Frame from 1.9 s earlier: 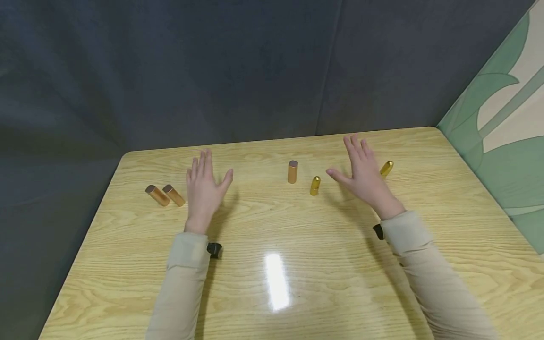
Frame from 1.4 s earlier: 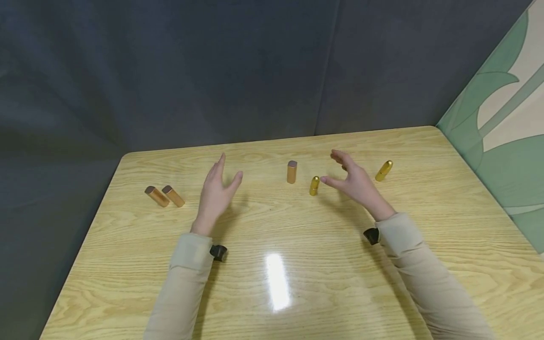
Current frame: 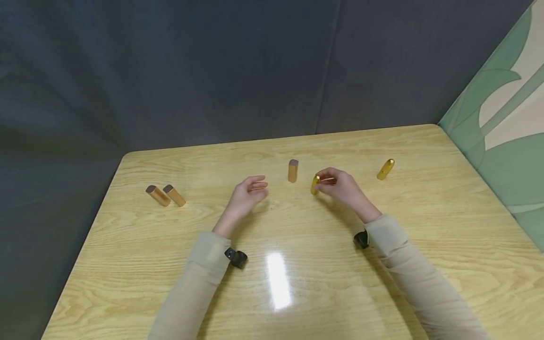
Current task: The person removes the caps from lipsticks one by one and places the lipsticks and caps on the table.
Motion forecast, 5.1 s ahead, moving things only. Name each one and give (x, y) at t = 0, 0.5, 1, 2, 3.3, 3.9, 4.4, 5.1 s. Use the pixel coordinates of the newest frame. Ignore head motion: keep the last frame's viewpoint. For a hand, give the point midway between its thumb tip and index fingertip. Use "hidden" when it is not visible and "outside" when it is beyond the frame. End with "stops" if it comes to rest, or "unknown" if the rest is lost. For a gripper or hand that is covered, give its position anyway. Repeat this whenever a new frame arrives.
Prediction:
gold lipstick body: (314, 191) (313, 192) (304, 189) (290, 187) stops
gold lipstick cap: (316, 180) (316, 181) (310, 178) (296, 180) (293, 179) (294, 178) (295, 178) (299, 174)
left hand: (272, 184) (276, 186) (280, 184) (295, 189) stops
right hand: (322, 182) (324, 182) (317, 179) (301, 182) (299, 180) (300, 179) (300, 178) (306, 172)

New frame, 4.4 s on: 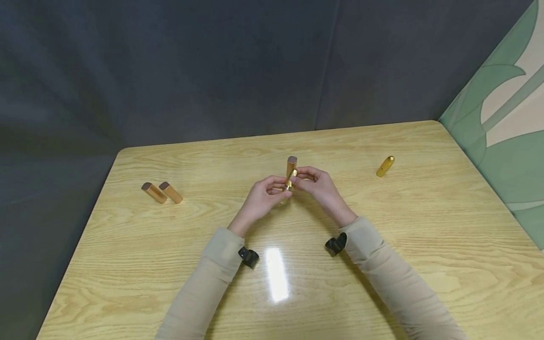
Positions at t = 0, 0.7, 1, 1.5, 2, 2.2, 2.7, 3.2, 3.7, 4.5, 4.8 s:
gold lipstick body: (288, 188) (287, 186) (283, 186) (277, 185) (267, 183) (262, 181) (257, 182) (254, 183) stops
gold lipstick cap: (293, 176) (298, 172) (302, 170) (310, 166) (317, 165) (320, 164) (326, 165) (331, 166) (335, 169) (340, 173) (340, 174)
left hand: (296, 186) (294, 187) (292, 185) (285, 182) (276, 179) (271, 177) (265, 177) (262, 177) stops
right hand: (299, 176) (305, 169) (310, 167) (318, 163) (326, 161) (328, 161) (332, 161) (339, 163) (343, 166) (347, 170) (347, 170)

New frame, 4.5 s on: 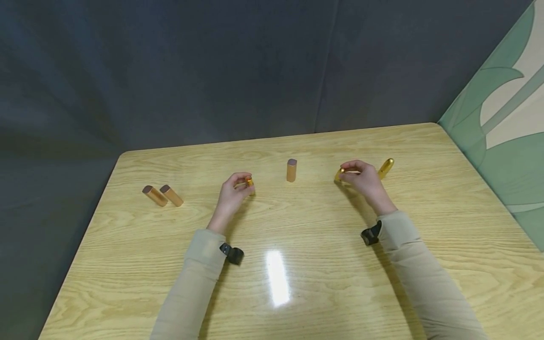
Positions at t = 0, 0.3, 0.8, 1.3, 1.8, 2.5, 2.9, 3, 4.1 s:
right hand: (347, 172) (346, 172) (346, 174) (345, 175) (345, 177) (344, 178) (344, 174) (344, 171) (391, 146)

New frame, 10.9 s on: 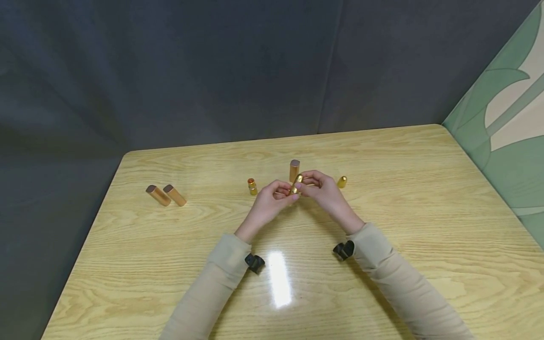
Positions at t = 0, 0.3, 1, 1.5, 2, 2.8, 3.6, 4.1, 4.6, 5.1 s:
gold lipstick body: (292, 192) (293, 192) (293, 192) (293, 194) (293, 194) (285, 187) (266, 177) (250, 171) (234, 171) (231, 173)
gold lipstick cap: (298, 180) (298, 180) (298, 181) (299, 181) (301, 180) (319, 168) (336, 161) (347, 159) (355, 161) (364, 163)
left hand: (301, 192) (302, 193) (303, 192) (303, 192) (303, 191) (295, 185) (275, 170) (256, 164) (238, 162) (235, 165)
right hand: (304, 180) (304, 181) (305, 182) (304, 183) (308, 179) (327, 165) (343, 156) (354, 154) (364, 155) (372, 158)

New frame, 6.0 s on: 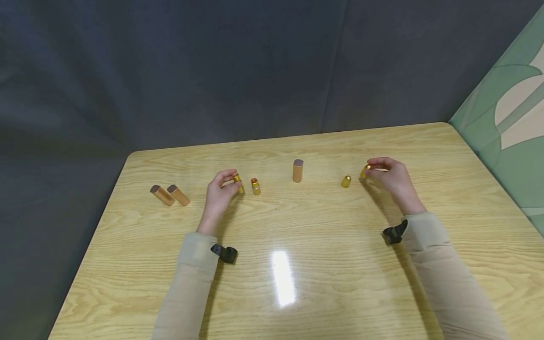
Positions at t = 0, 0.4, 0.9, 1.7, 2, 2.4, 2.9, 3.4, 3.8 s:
right hand: (372, 166) (373, 169) (372, 171) (371, 176) (370, 177) (371, 165) (353, 153) (326, 160) (315, 164)

